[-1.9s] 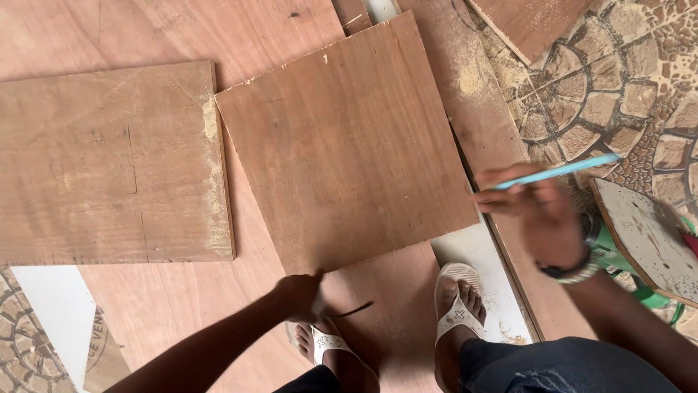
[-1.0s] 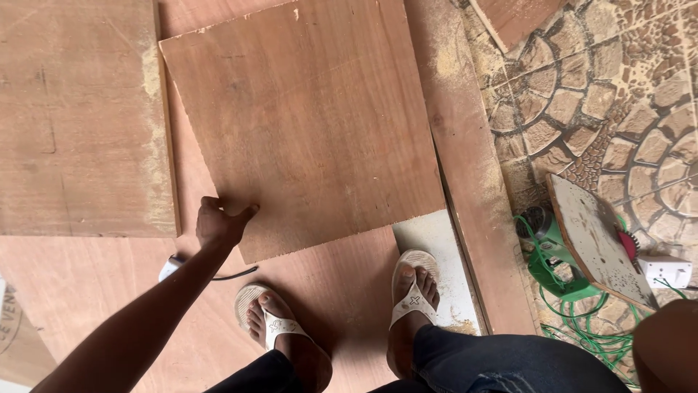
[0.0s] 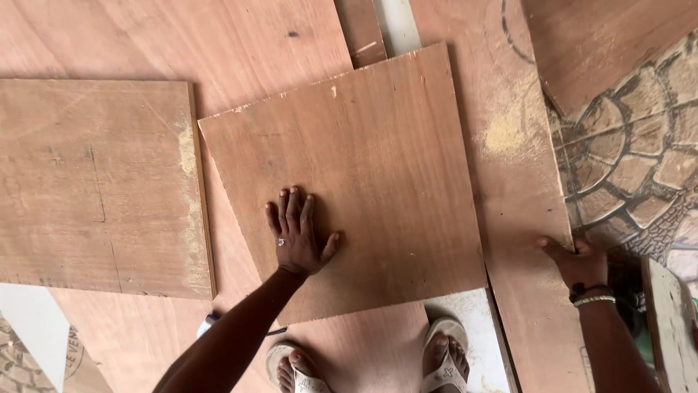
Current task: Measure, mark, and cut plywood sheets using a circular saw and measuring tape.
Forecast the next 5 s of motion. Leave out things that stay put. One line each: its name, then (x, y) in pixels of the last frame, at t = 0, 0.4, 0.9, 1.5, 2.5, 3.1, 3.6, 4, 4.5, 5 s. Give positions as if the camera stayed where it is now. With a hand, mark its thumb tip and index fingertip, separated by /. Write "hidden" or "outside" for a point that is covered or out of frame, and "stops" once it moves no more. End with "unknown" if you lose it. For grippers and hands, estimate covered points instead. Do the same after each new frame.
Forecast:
long plywood strip: (519, 186) (550, 211) (489, 276) (467, 238) (405, 245) (423, 207) (426, 204) (418, 241) (370, 231) (371, 240)
left hand: (338, 231)/(307, 193) (334, 235)/(305, 196) (329, 234)/(308, 199) (329, 234)/(310, 200) (324, 231)/(306, 197) (318, 231)/(302, 200) (466, 248)/(477, 204) (455, 250)/(459, 213) (346, 246)/(303, 212) (346, 244)/(310, 209)
right hand: (539, 243)/(553, 248) (577, 293)/(606, 309) (513, 341)/(533, 340) (478, 335)/(502, 320) (449, 375)/(468, 363) (458, 322)/(462, 325) (456, 338)/(463, 345) (461, 342)/(469, 351) (457, 332)/(462, 345) (475, 234)/(478, 226)

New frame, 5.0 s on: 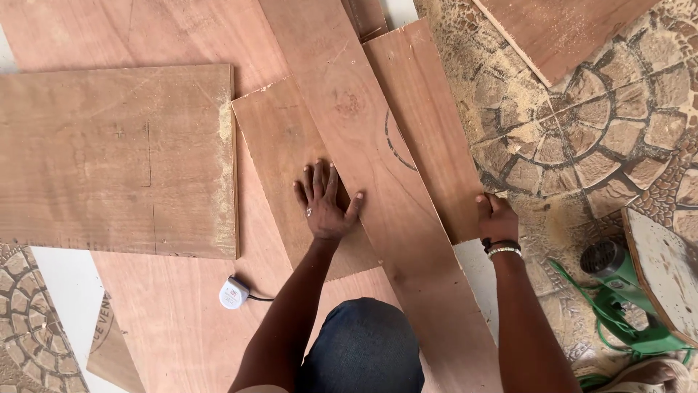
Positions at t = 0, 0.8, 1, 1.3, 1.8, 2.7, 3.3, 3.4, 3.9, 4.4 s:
long plywood strip: (384, 191) (385, 190) (382, 198) (390, 208) (389, 186) (399, 183) (395, 190) (395, 190) (389, 192) (388, 190)
left hand: (362, 193)/(330, 164) (359, 197)/(330, 164) (360, 200)/(329, 163) (367, 208)/(338, 165) (368, 209)/(341, 164) (371, 207)/(347, 162) (370, 204)/(347, 162) stops
right hand: (481, 197)/(484, 194) (451, 298)/(448, 293) (441, 304)/(440, 301) (446, 317)/(444, 315) (445, 291)/(441, 300) (457, 288)/(455, 288) (444, 278)/(444, 266) (443, 274)/(444, 263) (429, 271)/(432, 260) (431, 268)/(432, 260)

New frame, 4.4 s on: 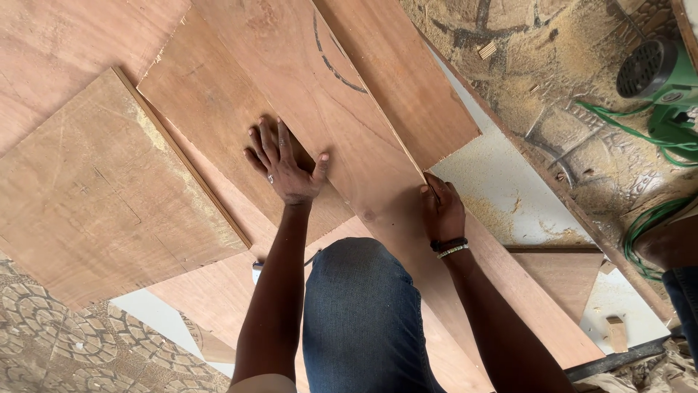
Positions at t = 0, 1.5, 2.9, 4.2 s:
long plywood strip: (341, 126) (345, 121) (329, 110) (327, 102)
left hand: (325, 151)/(280, 120) (184, 5)/(169, 5) outside outside
right hand: (425, 185)/(426, 174) (421, 184)/(428, 174) (431, 179)/(435, 173) (421, 171)/(426, 165)

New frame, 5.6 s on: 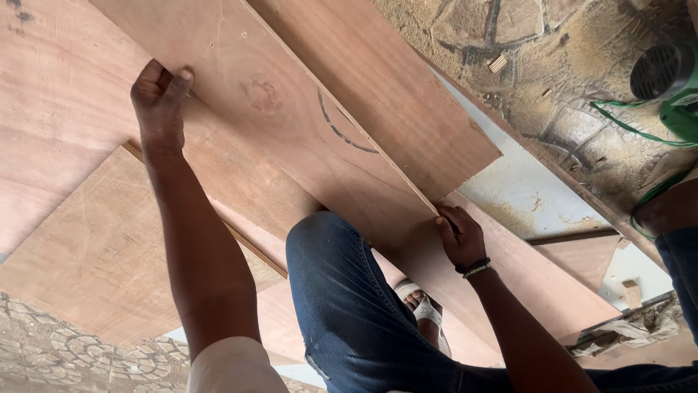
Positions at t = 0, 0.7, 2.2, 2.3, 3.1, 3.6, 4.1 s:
long plywood strip: (344, 169) (340, 179) (356, 168) (354, 172) (367, 112) (454, 121) (457, 135)
white and blue tape measure: (306, 301) (306, 301) (306, 301) (306, 301) (306, 301) (306, 301) (324, 288)
left hand: (190, 70)/(184, 69) (187, 94)/(178, 80) (269, 183)/(230, 168) (266, 182)/(230, 168) (364, 223)/(303, 217) (326, 262)/(281, 265) (336, 289)/(308, 278)
right hand: (439, 217)/(438, 205) (438, 215)/(437, 205) (445, 206)/(444, 201) (446, 209)/(447, 203) (507, 184)/(513, 195) (570, 216)/(580, 209) (535, 184)/(550, 177)

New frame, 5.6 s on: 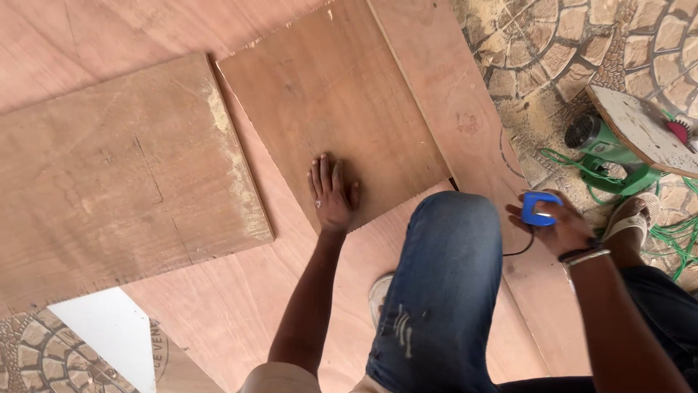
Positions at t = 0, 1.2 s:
white and blue tape measure: (540, 209) (390, 96)
left hand: (354, 181)/(335, 160) (373, 105)/(375, 106)
right hand: (540, 204)/(533, 194) (381, 101)/(382, 95)

